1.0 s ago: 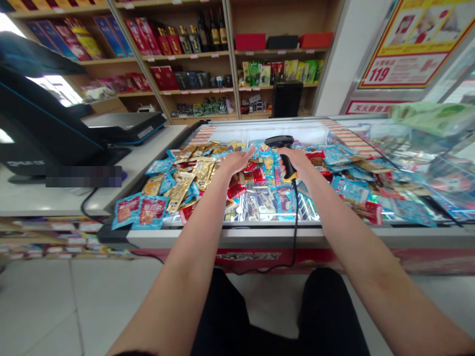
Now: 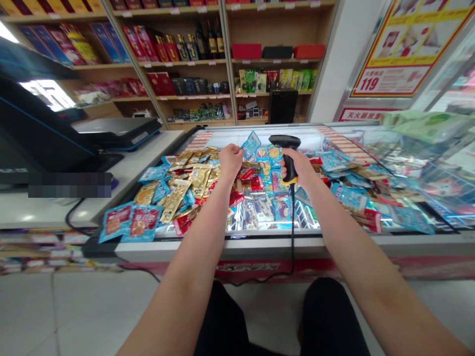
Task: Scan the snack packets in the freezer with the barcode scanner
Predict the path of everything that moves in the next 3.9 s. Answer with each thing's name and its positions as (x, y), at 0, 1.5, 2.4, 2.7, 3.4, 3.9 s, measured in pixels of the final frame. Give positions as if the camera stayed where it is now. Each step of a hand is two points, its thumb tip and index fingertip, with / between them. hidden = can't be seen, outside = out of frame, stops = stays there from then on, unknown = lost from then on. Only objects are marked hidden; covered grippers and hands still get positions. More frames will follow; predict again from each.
left hand: (240, 151)/(242, 152) (244, 154)/(246, 154) (252, 153)/(245, 151) (253, 152)/(246, 144) (248, 154)/(249, 158) (248, 154)/(249, 158)

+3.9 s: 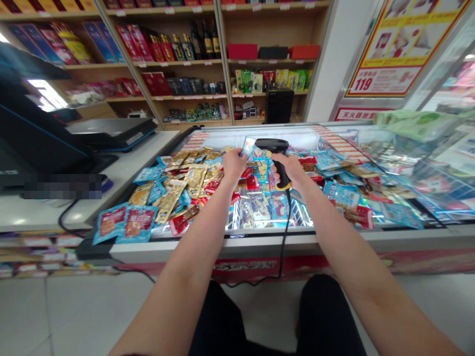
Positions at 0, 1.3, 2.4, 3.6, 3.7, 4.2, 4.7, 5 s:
black and yellow barcode scanner: (277, 156) (308, 154) (280, 158) (272, 159) (273, 159) (272, 159) (289, 157) (320, 153)
light blue snack packet: (248, 147) (272, 155) hidden hidden hidden hidden hidden hidden
gold snack packet: hidden hidden (233, 154) (244, 153) (244, 153) (244, 154) (260, 153) (294, 153)
left hand: (244, 154)/(245, 158) (274, 163)/(273, 162) (241, 159)/(238, 157) (236, 154)/(239, 148) (236, 154)/(239, 148) (235, 153)/(239, 148) (250, 157)/(252, 150) (283, 155)/(282, 148)
right hand: (270, 156)/(275, 162) (304, 148)/(305, 157) (275, 154)/(277, 162) (267, 157)/(272, 165) (267, 156)/(272, 165) (266, 157)/(273, 166) (284, 155)/(287, 163) (315, 148)/(318, 158)

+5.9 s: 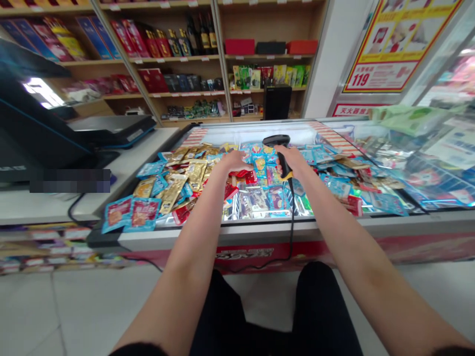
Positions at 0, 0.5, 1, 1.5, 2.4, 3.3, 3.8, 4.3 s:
black and yellow barcode scanner: (281, 151) (269, 148) (271, 144) (272, 144) (275, 145) (299, 143) (336, 141) (285, 146)
red snack packet: hidden (243, 160) (240, 147) (245, 143) (248, 144) (269, 144) (308, 149) hidden
left hand: (251, 170)/(248, 157) (247, 162)/(243, 154) (236, 154)/(234, 150) (244, 150)/(244, 152) (246, 152)/(246, 152) (268, 150)/(271, 148) (300, 152)/(304, 142) (250, 157)/(250, 151)
right hand: (274, 147)/(277, 154) (268, 142)/(267, 150) (268, 135)/(269, 147) (270, 134)/(269, 147) (275, 134)/(271, 148) (299, 130)/(295, 144) (341, 128)/(330, 142) (282, 136)/(282, 148)

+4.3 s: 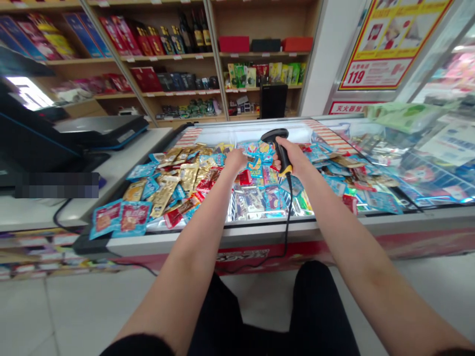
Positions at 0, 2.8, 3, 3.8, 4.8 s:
black and yellow barcode scanner: (279, 145) (317, 142) (336, 142) (268, 151) (262, 152)
blue snack packet with clear window: (250, 155) (279, 137) (299, 144) stops
left hand: (245, 157)/(245, 151) (275, 137)/(269, 138) unknown
right hand: (276, 136)/(276, 148) (315, 132)/(313, 145) (333, 133)/(331, 145) (262, 145)/(265, 154) (256, 148)/(258, 155)

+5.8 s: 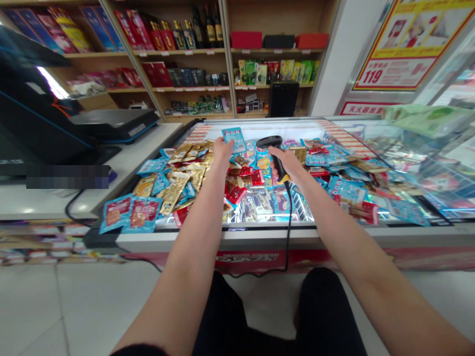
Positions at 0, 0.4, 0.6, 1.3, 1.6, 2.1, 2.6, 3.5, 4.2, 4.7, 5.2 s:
black and yellow barcode scanner: (274, 151) (272, 152) (271, 152) (272, 154) (273, 153) (273, 153) (286, 152) (325, 149) (271, 152) (275, 149) (274, 149)
blue snack packet with white lettering: (234, 139) (243, 140) (242, 141) (242, 142) (242, 143) (243, 144) (257, 144) hidden hidden hidden hidden
blue and brown snack packet: hidden hidden hidden hidden hidden hidden hidden hidden (242, 160) (243, 150) (243, 149)
left hand: (232, 142)/(230, 139) (241, 145)/(238, 141) (241, 146)/(238, 141) (241, 146)/(239, 142) (241, 147)/(239, 142) (239, 149)/(239, 142) (256, 148)/(253, 142) (267, 148)/(269, 139) (245, 164)/(238, 153) (237, 148)/(235, 141) (240, 146)/(235, 139)
right hand: (267, 147)/(271, 156) (267, 149)/(272, 162) (266, 149)/(272, 161) (267, 151)/(273, 162) (268, 151)/(272, 161) (268, 151)/(271, 161) (282, 147)/(285, 157) (319, 141)/(320, 152) (264, 149)/(267, 157) (269, 142)/(271, 152) (269, 144)/(271, 154)

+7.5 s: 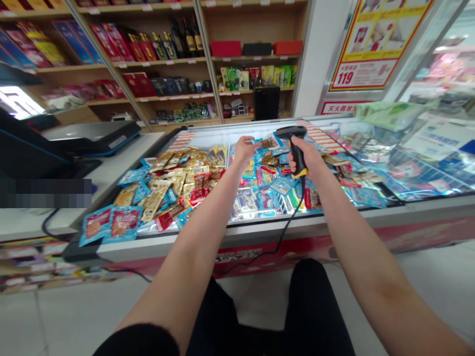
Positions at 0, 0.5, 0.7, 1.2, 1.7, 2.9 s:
black and yellow barcode scanner: (295, 143) (322, 145) (298, 150) (248, 155) (248, 152) (241, 159)
blue and brown snack packet: (266, 143) (285, 147) hidden hidden hidden hidden
red snack packet with clear window: hidden hidden hidden (223, 175) (226, 154) (217, 150)
left hand: (264, 143)/(254, 139) (278, 152)/(278, 145) (252, 163)/(255, 157) (214, 180)/(219, 174) (227, 159)/(224, 157) (219, 151)/(212, 152)
right hand: (290, 135)/(291, 147) (318, 136)/(317, 149) (293, 142)/(294, 153) (242, 151)/(246, 159) (243, 150)/(246, 157) (235, 156)/(241, 165)

